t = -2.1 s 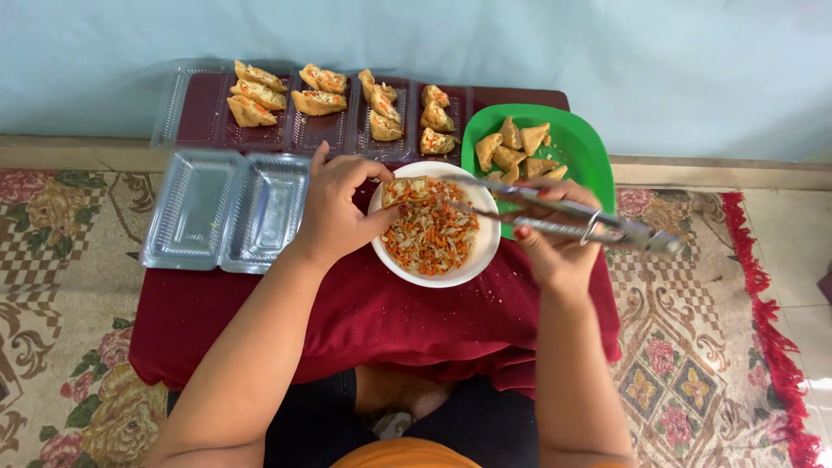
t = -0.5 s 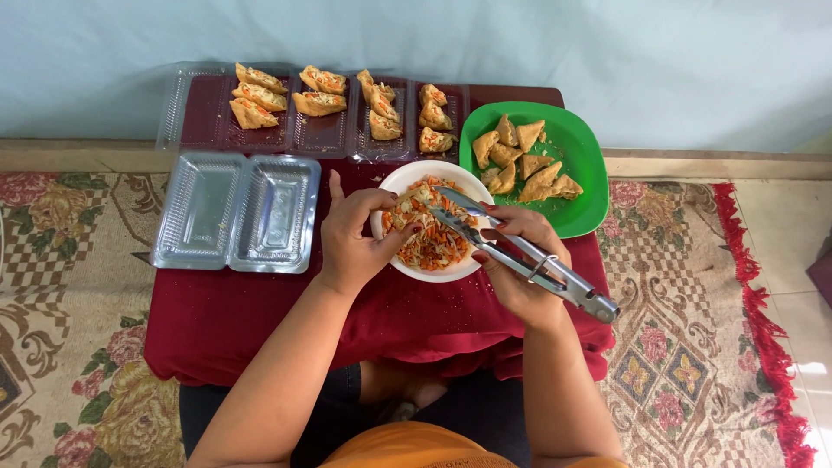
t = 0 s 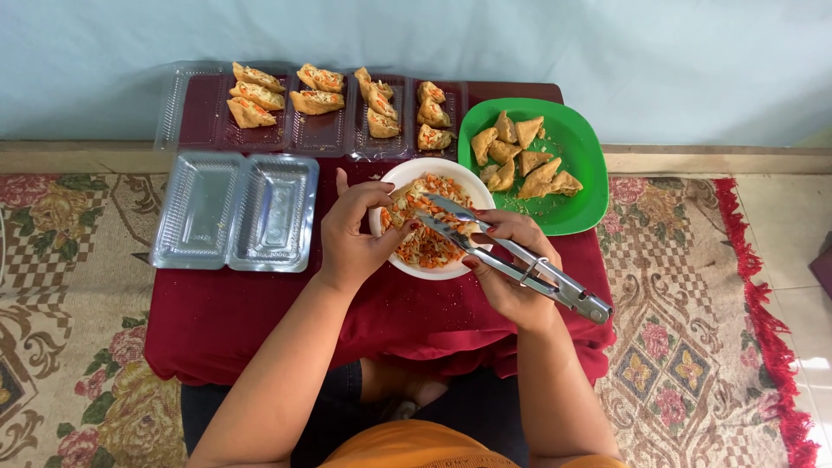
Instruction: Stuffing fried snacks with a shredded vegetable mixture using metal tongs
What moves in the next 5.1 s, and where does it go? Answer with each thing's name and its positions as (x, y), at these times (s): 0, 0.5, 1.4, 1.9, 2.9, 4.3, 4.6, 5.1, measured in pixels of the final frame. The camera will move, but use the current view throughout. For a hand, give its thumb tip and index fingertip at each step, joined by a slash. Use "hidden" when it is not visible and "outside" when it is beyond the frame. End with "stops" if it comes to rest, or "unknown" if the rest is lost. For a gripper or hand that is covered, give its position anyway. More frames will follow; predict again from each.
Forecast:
metal tongs: (510, 257) (497, 261) (510, 252) (547, 239) (520, 247) (526, 242) (547, 242) (542, 239)
fried tofu snack pocket: (403, 207) (403, 202) (404, 202) (404, 200) (404, 201) (412, 208) (407, 207) (413, 174)
left hand: (417, 220)/(388, 205) (412, 222)/(385, 209) (415, 224)/(384, 210) (419, 226)/(383, 208) (422, 227)/(383, 210) (415, 231)/(410, 207) (422, 219)/(413, 194) (415, 202)/(410, 179)
right hand: (465, 251)/(497, 234) (451, 252)/(484, 238) (456, 243)/(484, 231) (500, 240)/(526, 219) (478, 245)/(508, 227) (477, 245)/(504, 221) (502, 242)/(530, 220) (504, 243)/(532, 221)

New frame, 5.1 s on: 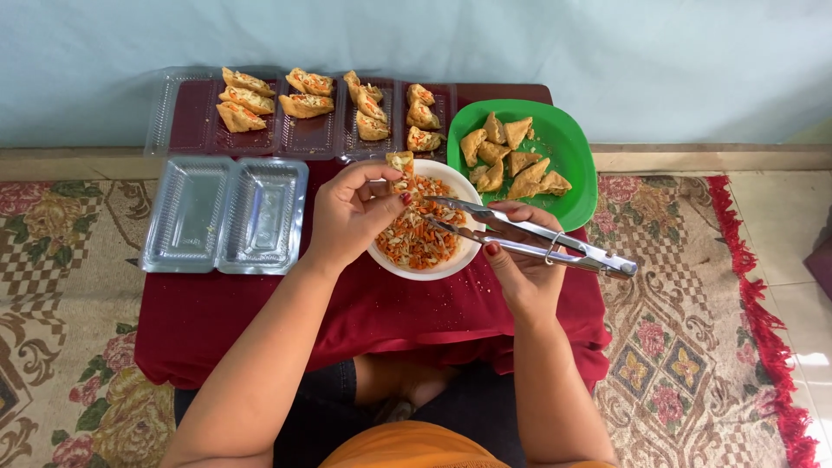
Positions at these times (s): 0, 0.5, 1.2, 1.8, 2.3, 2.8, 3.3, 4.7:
metal tongs: (528, 237) (523, 241) (516, 242) (521, 245) (528, 244) (542, 235) (529, 222) (529, 172)
left hand: (402, 202)/(397, 179) (412, 213)/(401, 165) (412, 198)/(403, 172) (410, 188)/(405, 175) (414, 189)/(406, 172) (396, 179)/(401, 168) (407, 186)/(407, 160) (396, 189)/(383, 165)
right hand: (490, 242)/(517, 219) (479, 246)/(506, 222) (475, 245)/(501, 220) (479, 249)/(505, 225) (484, 248)/(510, 225) (500, 240)/(528, 214) (485, 228)/(505, 199) (493, 200)/(494, 167)

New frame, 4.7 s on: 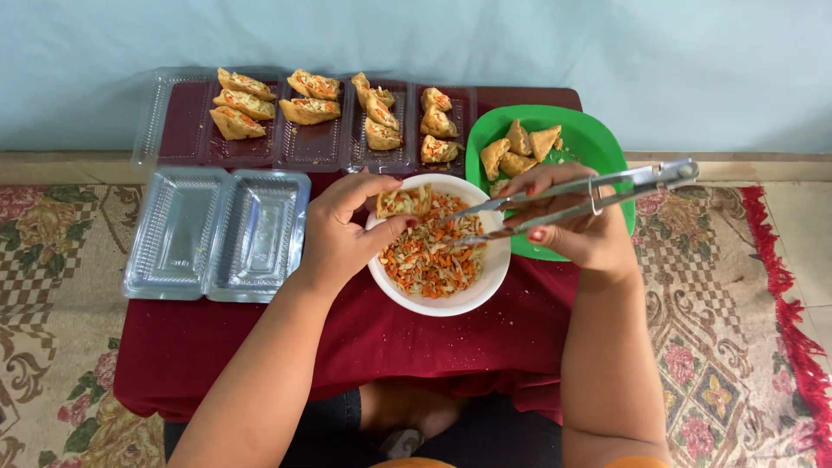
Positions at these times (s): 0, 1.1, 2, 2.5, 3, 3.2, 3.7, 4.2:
metal tongs: (569, 200) (611, 165) (566, 199) (551, 200) (553, 196) (591, 176) (569, 189) (591, 179)
right hand: (525, 231)/(527, 193) (550, 201)/(558, 163) (514, 228)/(527, 192) (499, 222)/(511, 197) (501, 219)/(510, 196) (537, 193)/(556, 161) (510, 208)/(523, 182) (540, 210)/(548, 170)

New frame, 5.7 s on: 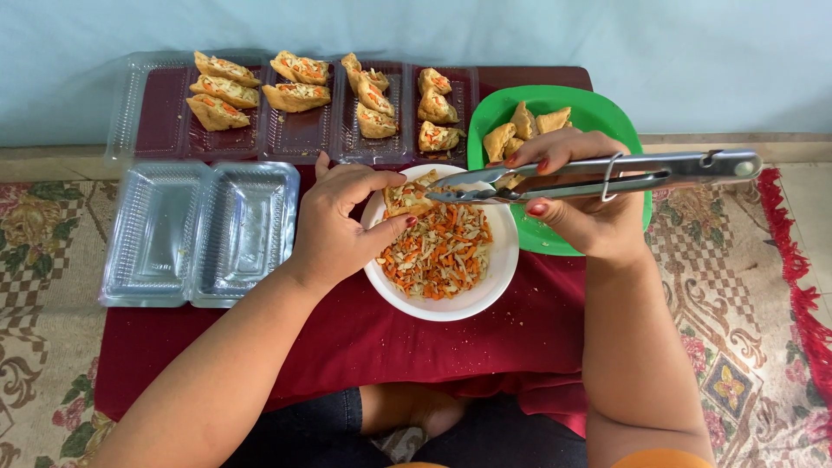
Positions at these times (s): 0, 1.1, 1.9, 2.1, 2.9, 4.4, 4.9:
metal tongs: (590, 177) (546, 200) (574, 180) (568, 177) (573, 178) (567, 175) (567, 169)
right hand: (523, 202)/(549, 172) (492, 239)/(495, 203) (517, 200)/(542, 168) (514, 199)/(537, 165) (514, 199)/(539, 164) (510, 198)/(536, 157) (513, 199)/(536, 154)

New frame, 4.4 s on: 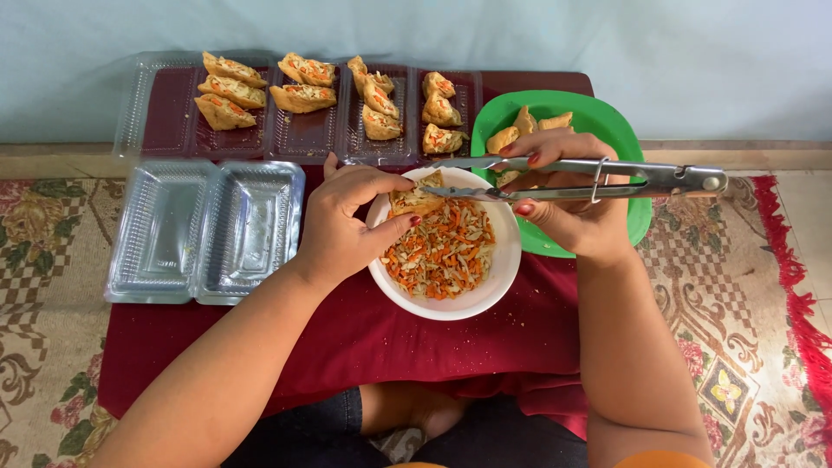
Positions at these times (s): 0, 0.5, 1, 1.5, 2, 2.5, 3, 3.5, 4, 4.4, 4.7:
metal tongs: (573, 179) (573, 174) (578, 185) (500, 219) (582, 186) (492, 239) (569, 198) (582, 191) (597, 179) (581, 186) (560, 190)
right hand: (516, 202)/(542, 162) (519, 202)/(543, 159) (528, 238)/(529, 190) (452, 257)/(450, 227) (532, 238)/(535, 191) (443, 262)/(440, 234) (505, 233)/(518, 206) (518, 214)/(547, 176) (528, 198)/(563, 163) (510, 208)/(540, 175) (496, 212)/(523, 178)

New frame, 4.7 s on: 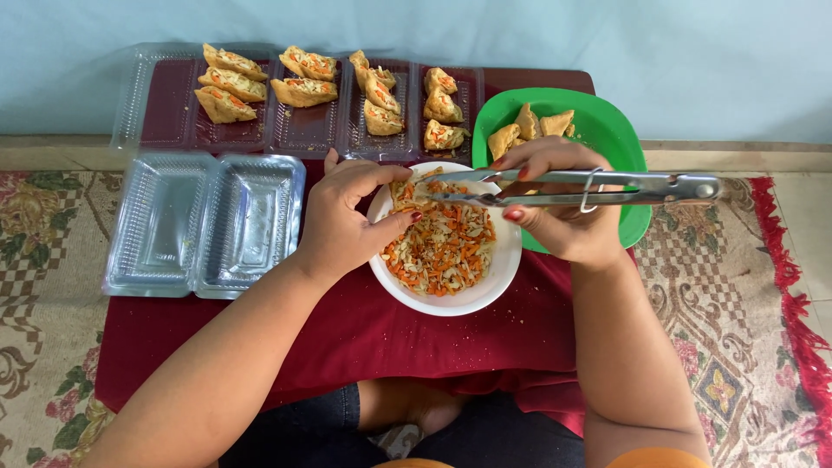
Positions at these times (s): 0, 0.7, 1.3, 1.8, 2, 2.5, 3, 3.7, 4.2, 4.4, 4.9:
metal tongs: (566, 189) (554, 200) (565, 138) (552, 139) (565, 139) (554, 174) (557, 178) (585, 156) (569, 151) (582, 145) (588, 143)
left hand: (412, 213)/(404, 178) (411, 216)/(407, 178) (411, 212)/(411, 176) (412, 215)/(411, 175) (412, 215)/(410, 174) (415, 215)/(407, 175) (416, 217)/(405, 175) (415, 211)/(410, 189) (418, 215)/(413, 195) (417, 214)/(411, 194) (416, 212)/(413, 180)
right hand: (501, 210)/(529, 176) (495, 225)/(521, 183) (539, 142)/(545, 127) (530, 140)/(536, 128) (545, 143)/(550, 128) (504, 190)/(525, 158) (507, 198)/(526, 167) (543, 170)/(564, 136) (528, 163)/(546, 133) (549, 153)/(565, 125) (556, 154)/(571, 126)

